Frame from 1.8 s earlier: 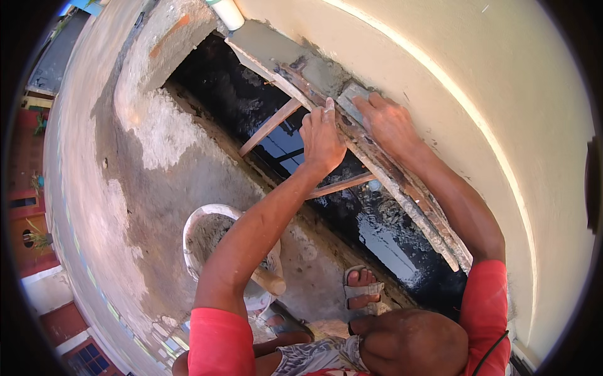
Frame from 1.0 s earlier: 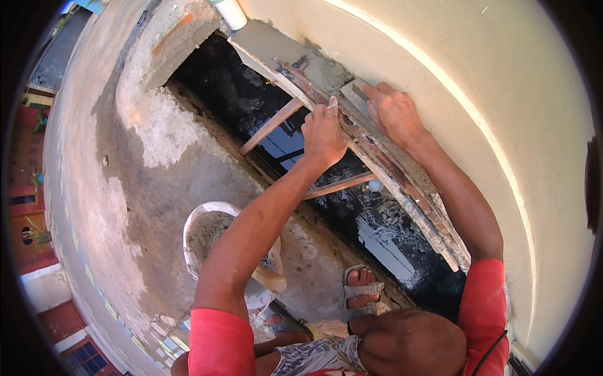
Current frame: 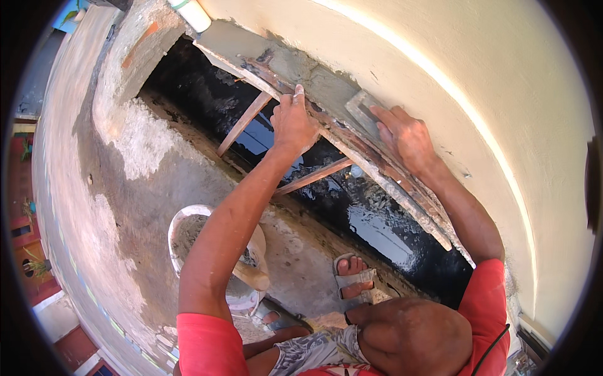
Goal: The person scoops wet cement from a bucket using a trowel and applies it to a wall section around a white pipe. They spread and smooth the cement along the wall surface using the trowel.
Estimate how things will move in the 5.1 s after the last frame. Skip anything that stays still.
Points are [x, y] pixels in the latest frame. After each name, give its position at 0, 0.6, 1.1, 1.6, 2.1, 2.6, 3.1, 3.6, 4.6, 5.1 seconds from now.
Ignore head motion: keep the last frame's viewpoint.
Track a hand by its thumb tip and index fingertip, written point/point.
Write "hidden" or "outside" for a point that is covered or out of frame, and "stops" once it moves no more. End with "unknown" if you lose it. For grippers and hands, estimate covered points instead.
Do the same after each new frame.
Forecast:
small rectangular plastering float: [366, 111] [430, 172] [380, 126] [414, 154] [409, 148] [327, 80] [305, 68] [299, 67] [307, 65] [286, 61]
left hand: [310, 122]/[295, 86] [294, 126]/[276, 91] [292, 140]/[276, 102] [289, 147]/[274, 110] [263, 159]/[256, 120] [189, 261]/[175, 218] [188, 290]/[167, 259] [181, 305]/[163, 274] [183, 306]/[167, 278] [188, 306]/[174, 278]
right hand: [383, 128]/[375, 109] [441, 192]/[439, 176] [396, 145]/[388, 125] [424, 177]/[419, 157] [422, 165]/[418, 147] [345, 91]/[335, 72] [320, 73]/[310, 60] [316, 73]/[304, 60] [322, 66]/[314, 53] [300, 60]/[289, 51]

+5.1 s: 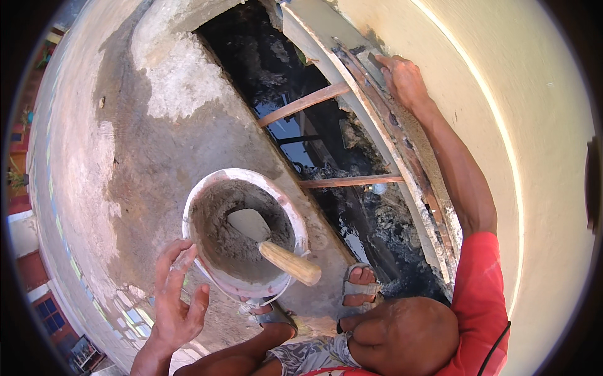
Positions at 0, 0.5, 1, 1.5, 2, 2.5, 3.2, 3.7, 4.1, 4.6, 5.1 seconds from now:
small rectangular plastering float: [373, 65] [418, 115] [404, 108] [390, 74] [429, 138] [393, 71] [390, 82] [420, 115] [383, 80] [424, 138] [383, 68]
left hand: [205, 288]/[194, 249] [203, 289]/[191, 253] [207, 288]/[201, 250] [214, 284]/[205, 243] stops
right hand: [387, 71]/[379, 58] [429, 129]/[425, 112] [418, 123]/[412, 108] [403, 82]/[398, 67] [441, 153]/[439, 136] [407, 80]/[402, 65] [405, 92]/[397, 77] [433, 132]/[430, 116] [397, 90]/[390, 74] [435, 156]/[432, 140] [395, 76]/[389, 61]

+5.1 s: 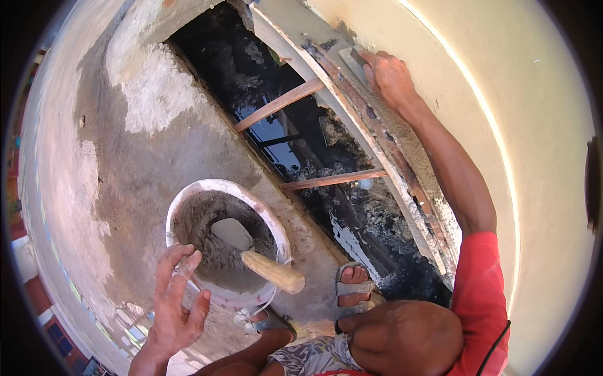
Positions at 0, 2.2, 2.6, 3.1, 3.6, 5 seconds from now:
small rectangular plastering float: [356, 60] [377, 81] [421, 156] [438, 154] [411, 136] [412, 133]
right hand: [369, 68]/[361, 52] [392, 95]/[385, 78] [433, 174]/[429, 158] [448, 175]/[448, 158] [423, 153]/[420, 136] [426, 146]/[422, 128]

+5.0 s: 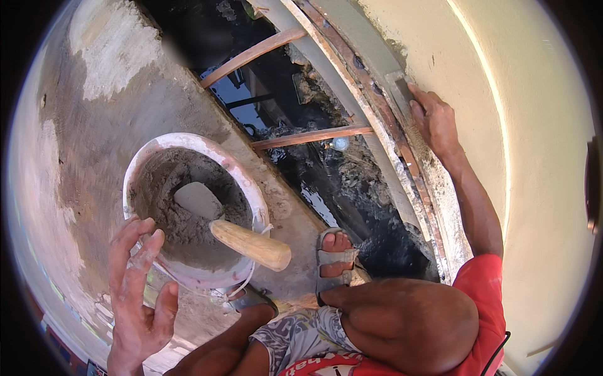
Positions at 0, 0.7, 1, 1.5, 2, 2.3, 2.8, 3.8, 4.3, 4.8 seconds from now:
small rectangular plastering float: [400, 89] [439, 147] [398, 85] [433, 168] [434, 147] [438, 157] [434, 161] [433, 165] [420, 176] [441, 170]
left hand: [170, 285]/[157, 234] [181, 279]/[171, 229] [183, 287]/[174, 235] [188, 279]/[179, 226] [205, 279]/[202, 225] [197, 272]/[187, 218] [201, 270]/[195, 216] unknown
right hand: [415, 104]/[411, 86] [448, 165]/[450, 148] [412, 100]/[406, 82] [439, 190]/[440, 175] [444, 163]/[446, 146] [446, 170]/[447, 155] [444, 173]/[443, 157] [442, 173]/[438, 159] [432, 189]/[430, 172] [449, 186]/[453, 166]

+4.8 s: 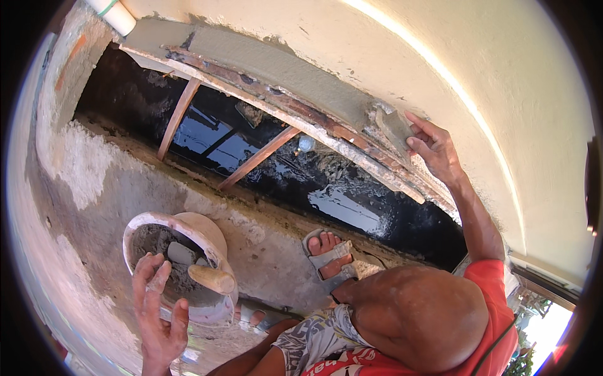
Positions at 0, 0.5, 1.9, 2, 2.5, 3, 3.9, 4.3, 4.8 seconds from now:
small rectangular plastering float: [394, 127] [370, 114] [374, 118] [375, 120] [387, 125] [385, 124] [388, 124] [385, 125] [399, 118]
right hand: [411, 139]/[406, 116] [385, 136]/[381, 112] [392, 124]/[380, 107] [393, 126]/[380, 108] [401, 133]/[390, 121] [402, 132]/[391, 117] [404, 131]/[394, 119] [405, 129]/[396, 116] [410, 122]/[403, 107]

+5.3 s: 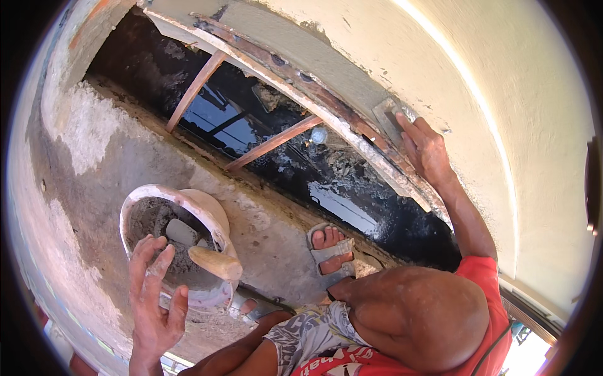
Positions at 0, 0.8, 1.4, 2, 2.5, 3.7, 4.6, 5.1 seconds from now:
small rectangular plastering float: [392, 118] [397, 127] [377, 111] [360, 87] [387, 121] [400, 131] [305, 56] [391, 112]
right hand: [407, 137]/[398, 115] [413, 151]/[403, 129] [389, 139]/[383, 113] [365, 127]/[364, 92] [398, 151]/[393, 126] [412, 159]/[403, 137] [330, 79]/[308, 58] [405, 132]/[401, 109]

